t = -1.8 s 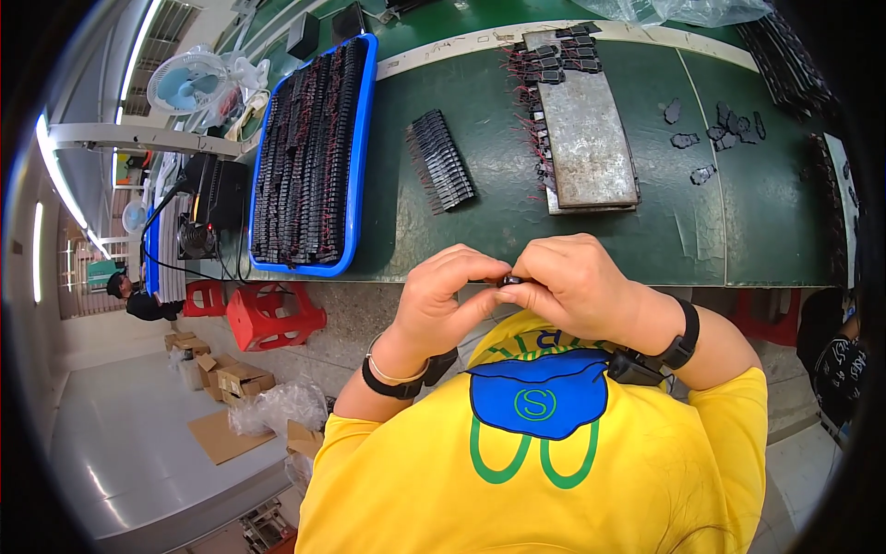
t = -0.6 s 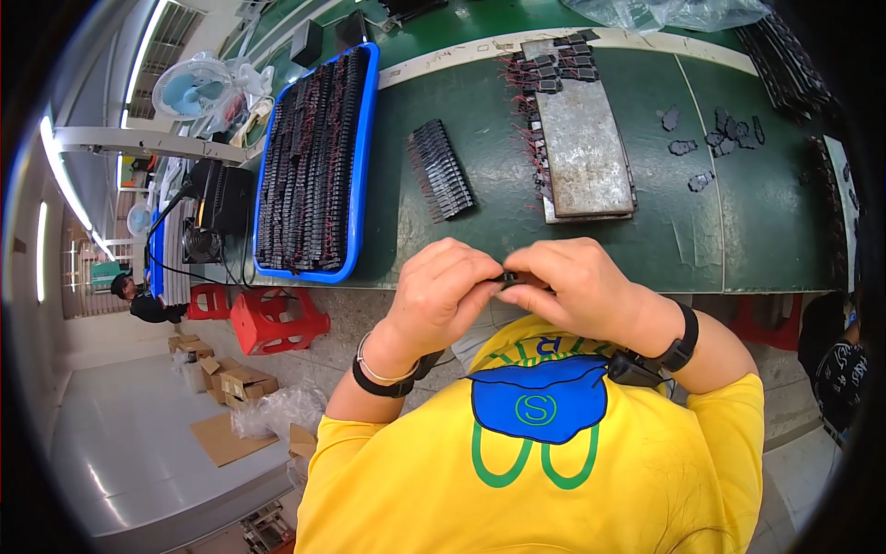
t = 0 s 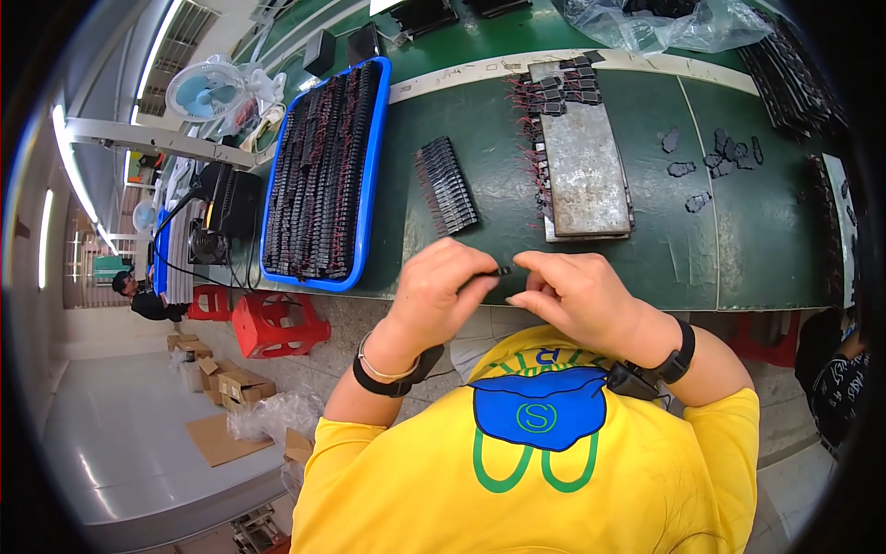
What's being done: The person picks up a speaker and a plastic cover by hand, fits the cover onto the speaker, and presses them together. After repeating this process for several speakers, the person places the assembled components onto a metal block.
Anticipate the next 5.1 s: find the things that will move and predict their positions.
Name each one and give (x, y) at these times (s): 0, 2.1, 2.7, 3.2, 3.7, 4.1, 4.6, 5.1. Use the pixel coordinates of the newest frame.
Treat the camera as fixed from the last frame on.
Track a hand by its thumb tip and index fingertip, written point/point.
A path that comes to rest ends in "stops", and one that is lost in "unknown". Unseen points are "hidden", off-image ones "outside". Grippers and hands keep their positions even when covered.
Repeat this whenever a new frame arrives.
black speaker with fitted cover: (500, 271) (465, 231) stops
black speaker with red wires: (552, 108) (552, 108) (552, 108) (556, 110) (547, 254) (544, 268) (544, 274) (552, 286)
left hand: (490, 282)/(490, 269) (461, 241)/(459, 227) (519, 314)/(521, 307) (524, 311)/(523, 306) (529, 258)/(540, 243) (533, 271)/(543, 256) (537, 273)/(537, 268) (536, 291)/(539, 279)
right hand: (523, 299)/(530, 281) (555, 318)/(561, 307) (629, 143)/(628, 121) (571, 119)/(569, 102) (567, 270)/(562, 246) (562, 285)/(552, 257) (564, 281)/(555, 256) (561, 295)/(556, 267)

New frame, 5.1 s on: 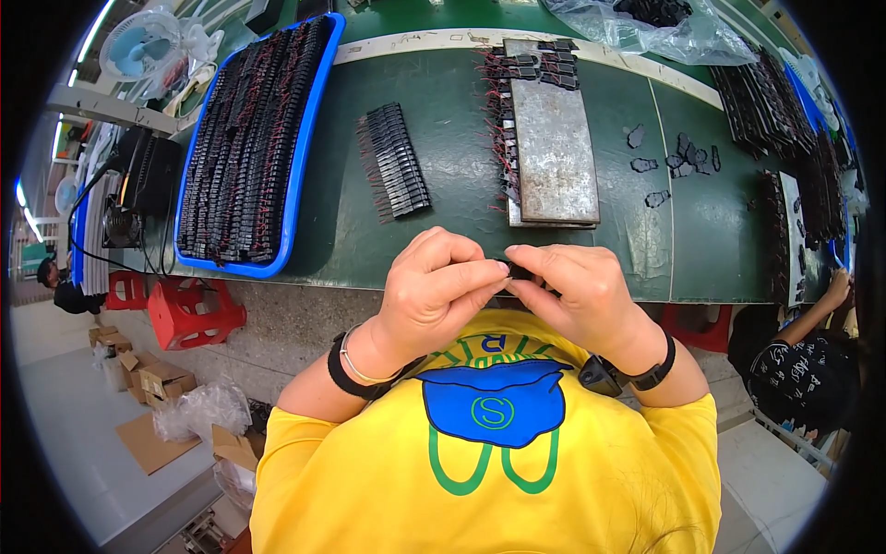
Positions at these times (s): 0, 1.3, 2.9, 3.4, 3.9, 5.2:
black speaker with red wires: (512, 273) (514, 283) (504, 294) (512, 285) hidden (514, 293)
black plastic cover: (635, 136) (635, 136) (626, 139) (587, 124) (607, 134) (527, 294)
left hand: (490, 278)/(498, 266) (501, 273)/(509, 269) (475, 282)/(484, 284) (482, 275)/(490, 278) unknown
right hand: (517, 283)/(516, 253) (540, 307)/(529, 281) (634, 147)/(642, 141) (624, 140)/(632, 136) (619, 143)/(618, 129) (543, 302)/(541, 284)

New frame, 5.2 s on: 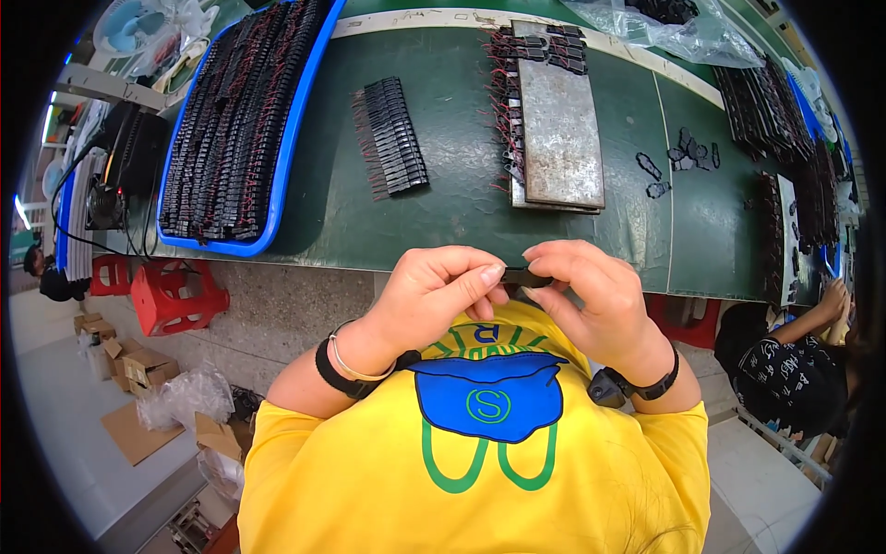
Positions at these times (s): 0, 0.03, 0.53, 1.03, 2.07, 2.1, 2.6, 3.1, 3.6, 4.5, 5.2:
black plastic cover: (527, 278) (527, 278) (527, 281) (522, 284) (517, 282) (517, 282) (518, 286) (514, 285) (509, 286) (509, 274) (506, 275)
left hand: (491, 271)/(505, 272) (491, 271)/(505, 271) (494, 280)/(507, 278) (494, 277)/(507, 282) (492, 277)/(502, 279) (492, 278)/(502, 279) (492, 289)/(502, 285) (489, 301)/(493, 286) (491, 296)/(491, 279) (483, 285)/(487, 266) (482, 285)/(483, 265)
right hand: (542, 287)/(542, 268) (542, 288)/(542, 268) (542, 293)/(543, 270) (542, 293)/(542, 279) (536, 293)/(539, 279) (536, 294)/(539, 279) (535, 296)/(539, 281) (524, 305)/(524, 268) (518, 297)/(523, 278) (505, 297)/(508, 261) (505, 293)/(509, 262)

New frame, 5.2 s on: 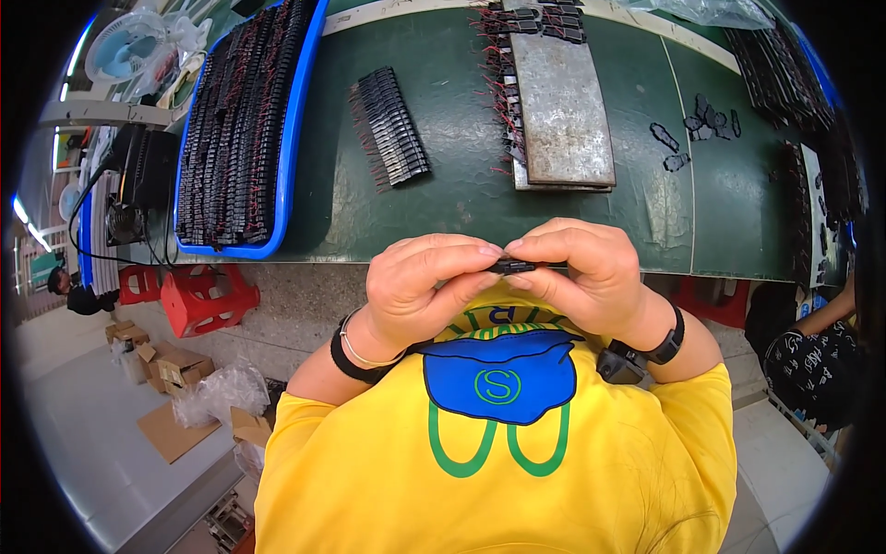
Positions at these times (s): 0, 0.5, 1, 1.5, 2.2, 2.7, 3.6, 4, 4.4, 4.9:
black speaker with red wires: (512, 267) (499, 274) (499, 249) (505, 254) (496, 252) (493, 261) (497, 264) (497, 262) (498, 280) (490, 276)
black plastic cover: (514, 265) (500, 273) (501, 248) (507, 251) (498, 250) (495, 260) (498, 262) (498, 260) (499, 278) (492, 274)
left hand: (490, 275)/(488, 255) (480, 274)/(479, 259) (479, 257)/(478, 245) (484, 264)/(483, 254) (486, 264)/(484, 245) (467, 260)/(477, 244) (472, 259)/(481, 253) (472, 256)/(477, 245) (492, 273)/(489, 231) (483, 280)/(481, 265)
right hand: (513, 283)/(514, 252) (507, 282)/(506, 261) (503, 266)/(498, 234) (510, 268)/(499, 239) (511, 248)/(497, 230) (502, 275)/(492, 237) (501, 277)/(488, 235) (513, 243)/(490, 228) (513, 270)/(521, 254) (510, 282)/(507, 245)

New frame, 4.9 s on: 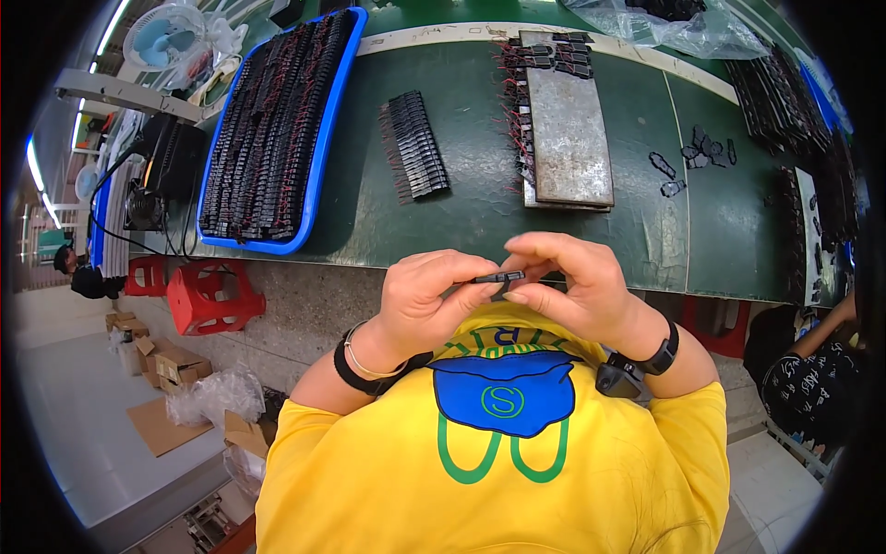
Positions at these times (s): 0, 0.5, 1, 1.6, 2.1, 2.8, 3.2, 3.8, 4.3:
black speaker with red wires: (500, 278) (502, 276) (494, 273) (432, 196) stops
black plastic cover: (501, 277) (503, 275) (496, 272) (434, 195) stops
black speaker with red wires: (539, 50) (539, 50) (539, 50) (539, 50) (547, 52) (559, 46) (556, 44) (553, 114) (539, 230)
left hand: (492, 286)/(491, 272) (498, 294)/(496, 272) (477, 275)/(478, 259) (428, 207)/(420, 203) (426, 229)/(418, 226) (445, 220)/(434, 215) (441, 216)/(429, 210) (439, 219)/(431, 217) (476, 267)/(480, 243)
right hand: (517, 288)/(516, 253) (519, 288)/(520, 274) (515, 277)/(512, 263) (608, 231)/(610, 222) (579, 56)/(575, 41) (580, 61)/(572, 46) (580, 58)/(570, 41) (554, 37)/(561, 31) (551, 230)/(550, 204)

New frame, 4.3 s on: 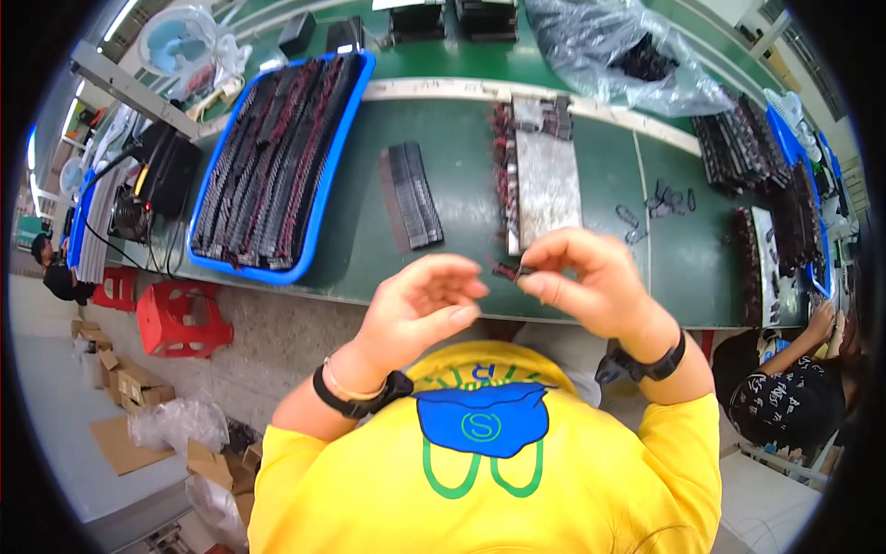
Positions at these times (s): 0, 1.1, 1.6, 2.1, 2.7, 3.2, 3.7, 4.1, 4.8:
black speaker with red wires: (521, 271) (506, 314) (502, 320) (505, 321) (502, 340) (493, 332) (482, 338) (489, 316) (510, 318)
black plastic cover: (627, 216) (627, 216) (627, 216) (627, 216) (627, 216) (615, 206) (634, 274) (636, 277) (527, 320)
left hand: (464, 304)/(467, 283) (485, 314)/(495, 300) (483, 320)/(491, 308) (486, 314)/(494, 313) (478, 322)/(481, 327) (466, 317)/(472, 320) (456, 317)/(462, 320) (470, 305)/(475, 310) (489, 305)/(496, 312)
right hand: (530, 272)/(529, 250) (514, 327)/(516, 302) (516, 332)/(515, 312) (520, 332)/(519, 319) (553, 316)/(561, 295) (621, 212)/(616, 192) (638, 287)/(645, 270) (644, 287)/(645, 272) (547, 330)/(548, 310)

